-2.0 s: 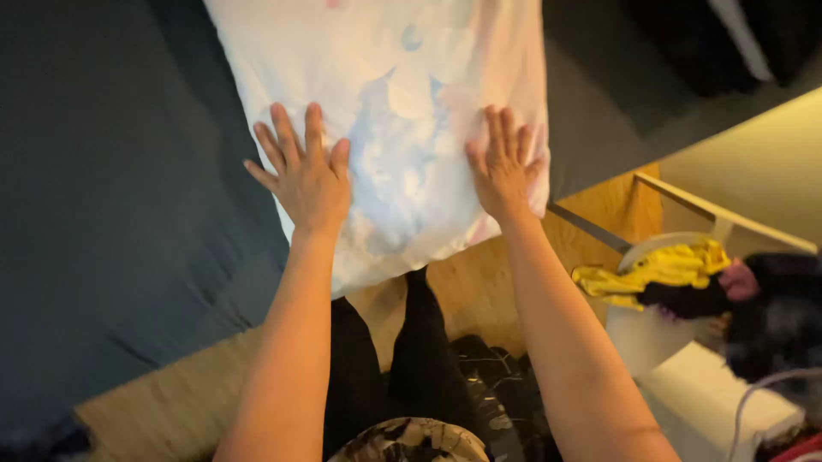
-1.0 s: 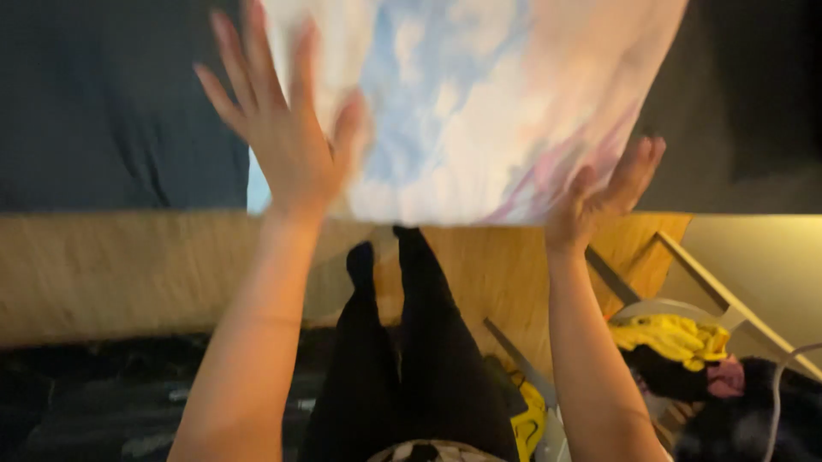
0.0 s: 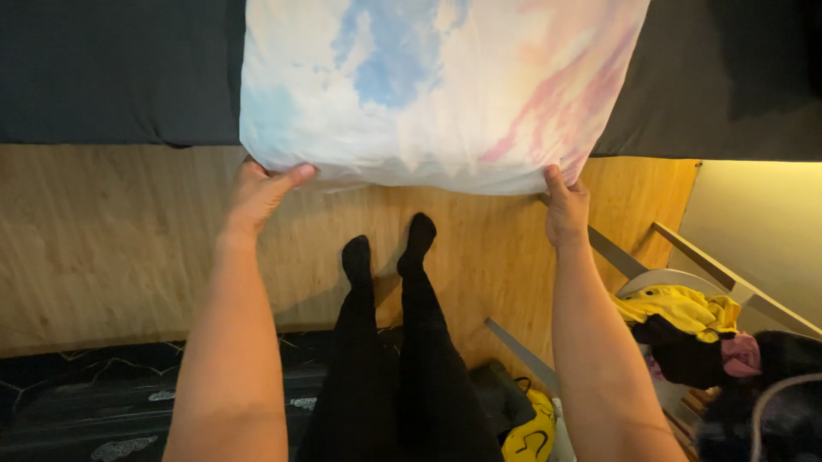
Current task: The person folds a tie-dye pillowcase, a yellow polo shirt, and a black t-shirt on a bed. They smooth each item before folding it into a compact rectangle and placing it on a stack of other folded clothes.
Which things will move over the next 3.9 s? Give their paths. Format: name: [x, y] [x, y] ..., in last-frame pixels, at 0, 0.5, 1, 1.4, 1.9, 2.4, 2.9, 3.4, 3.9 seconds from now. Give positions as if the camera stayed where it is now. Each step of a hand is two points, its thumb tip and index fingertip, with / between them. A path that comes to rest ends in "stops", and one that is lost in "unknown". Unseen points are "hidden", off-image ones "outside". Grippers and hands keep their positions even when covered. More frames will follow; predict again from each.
pastel tie-dye pillowcase: [437, 58] [423, 71] [443, 87] [404, 247] [395, 310] [393, 389] [393, 330] [389, 382] [392, 374]
left hand: [319, 174]/[290, 151] [330, 195]/[304, 165] [326, 289]/[304, 223] [279, 455]/[283, 435] outside outside/[279, 450] [274, 397]/[271, 390] [272, 444]/[271, 426] outside/[252, 412]
right hand: [550, 167]/[555, 164] [532, 199]/[530, 195] [582, 277]/[583, 266] [502, 436]/[490, 412] outside/[491, 442] [516, 454]/[506, 440] [521, 406]/[513, 402] [507, 440]/[500, 440] [526, 437]/[528, 411]

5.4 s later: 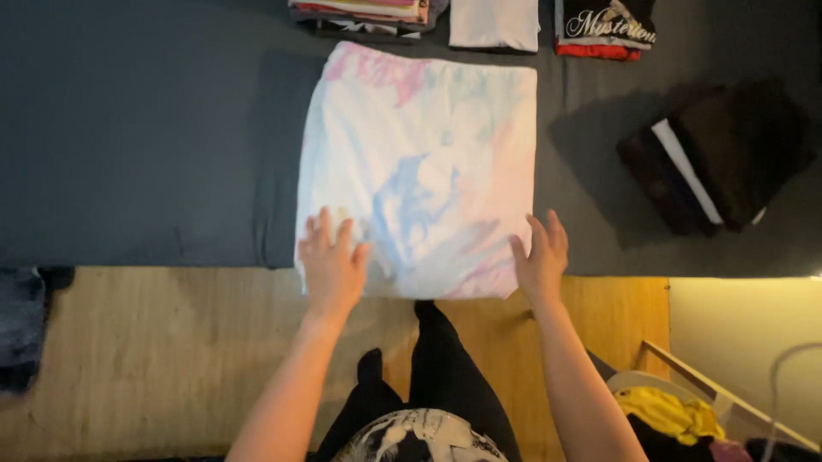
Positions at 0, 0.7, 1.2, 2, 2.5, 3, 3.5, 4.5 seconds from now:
pastel tie-dye pillowcase: [419, 177] [420, 156] [420, 156] [423, 162] outside [430, 176] stops
left hand: [366, 247]/[351, 223] [324, 140]/[290, 117] [372, 99]/[358, 79] [337, 151]/[332, 167] outside/[312, 11] [345, 185]/[321, 182] [343, 146]/[331, 160] [416, 149]/[404, 119]
right hand: [511, 239]/[528, 218] [471, 124]/[483, 95] [473, 115]/[484, 86] [542, 190]/[543, 204] [750, 39]/[711, 45] [539, 209]/[543, 219] [548, 192]/[549, 201] [475, 170]/[496, 146]

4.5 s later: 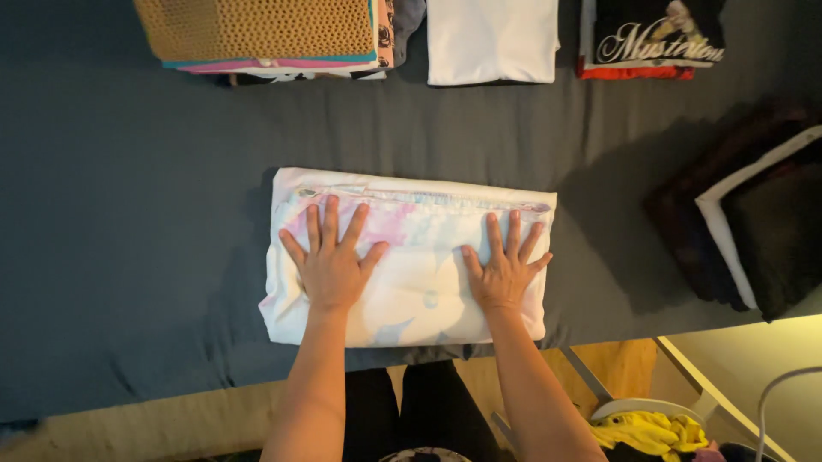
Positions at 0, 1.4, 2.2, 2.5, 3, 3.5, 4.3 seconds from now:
pastel tie-dye pillowcase: [411, 261] [411, 261] [410, 272] [404, 327] [396, 357] [403, 319] [431, 349]
left hand: [385, 245]/[365, 208] [382, 316]/[377, 283] [311, 281]/[277, 276] [306, 328]/[287, 328] [299, 301]/[296, 288] [311, 258]/[297, 222] [368, 300]/[357, 283]
right hand: [462, 249]/[488, 215] [434, 317]/[436, 286] [515, 303]/[534, 285] [506, 367]/[511, 341] [475, 443]/[473, 412] [444, 431]/[461, 408] [467, 445]/[455, 416]

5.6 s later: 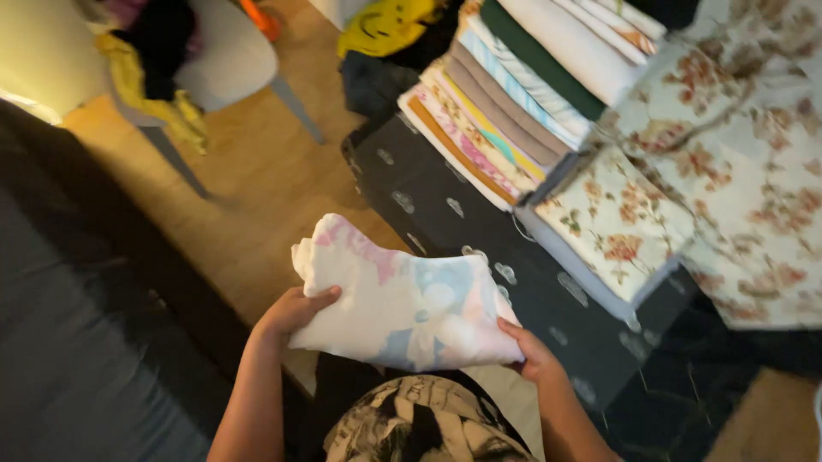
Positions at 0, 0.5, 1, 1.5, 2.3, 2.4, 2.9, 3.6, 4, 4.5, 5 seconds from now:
pastel tie-dye pillowcase: [401, 305] [366, 304] [332, 317] [344, 324] [482, 337] [495, 341] [524, 333] [496, 313] [496, 321] [485, 342] [477, 359]
left hand: [332, 294]/[332, 304] [273, 332]/[276, 341] [219, 355]/[228, 361] [229, 328]/[236, 337] [431, 338]/[423, 334] [458, 335]/[442, 333] [510, 301]/[499, 299] [478, 259]/[468, 259] [491, 257]/[475, 267] [486, 252]/[463, 265] [591, 193]/[540, 178]
right hand: [502, 322]/[491, 328] [459, 299]/[450, 308] [423, 312]/[421, 324] [433, 360]/[424, 363] [586, 435]/[573, 424] [605, 439]/[590, 430] [640, 430]/[630, 421] [588, 378]/[585, 373] [604, 371]/[600, 365] [594, 381]/[588, 381] [621, 256]/[652, 276]

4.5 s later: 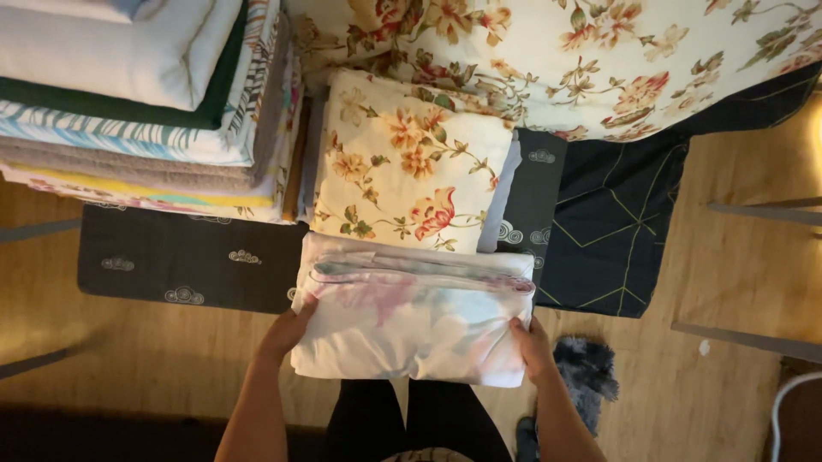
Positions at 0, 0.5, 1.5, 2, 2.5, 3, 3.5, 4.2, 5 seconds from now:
pastel tie-dye pillowcase: [414, 314] [415, 337] [415, 337] [415, 337] [415, 337] [415, 337] [410, 301] [412, 321] [440, 250]
folded floral and gray linens: [411, 164] [415, 162] [445, 195] [415, 323] [403, 337] [405, 325] [401, 334] [411, 355] [438, 166]
left hand: [312, 300]/[311, 312] [365, 164]/[309, 167] [393, 165]/[354, 185] [347, 350]/[330, 336] [343, 366]/[325, 348] [336, 335]/[326, 337] [286, 309]/[293, 303] [290, 345]/[307, 333] [396, 190]/[370, 147]
right hand: [515, 322]/[511, 319] [460, 195]/[513, 182] [537, 214]/[536, 218] [488, 325]/[505, 309] [472, 341]/[493, 325] [469, 332]/[492, 315] [516, 310]/[518, 307] [537, 328]/[540, 325] [494, 193]/[526, 158]

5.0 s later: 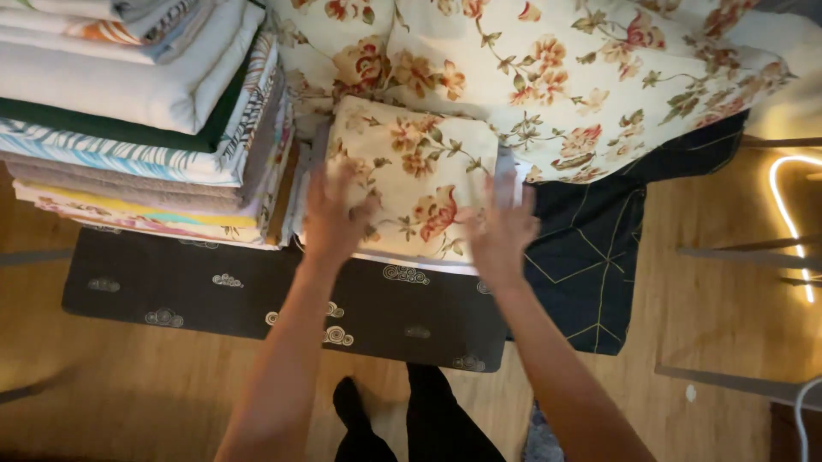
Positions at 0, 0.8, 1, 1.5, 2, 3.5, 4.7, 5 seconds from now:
folded floral and gray linens: [411, 182] [409, 199] [409, 199] [409, 199] [409, 199] hidden hidden hidden
left hand: [372, 202]/[350, 162] [386, 213]/[369, 178] [364, 241]/[335, 208] [246, 430]/[244, 428] outside outside outside outside
right hand: [462, 208]/[488, 176] [428, 226]/[418, 209] [426, 219]/[437, 204] [303, 355]/[293, 339] outside/[166, 452] outside outside outside

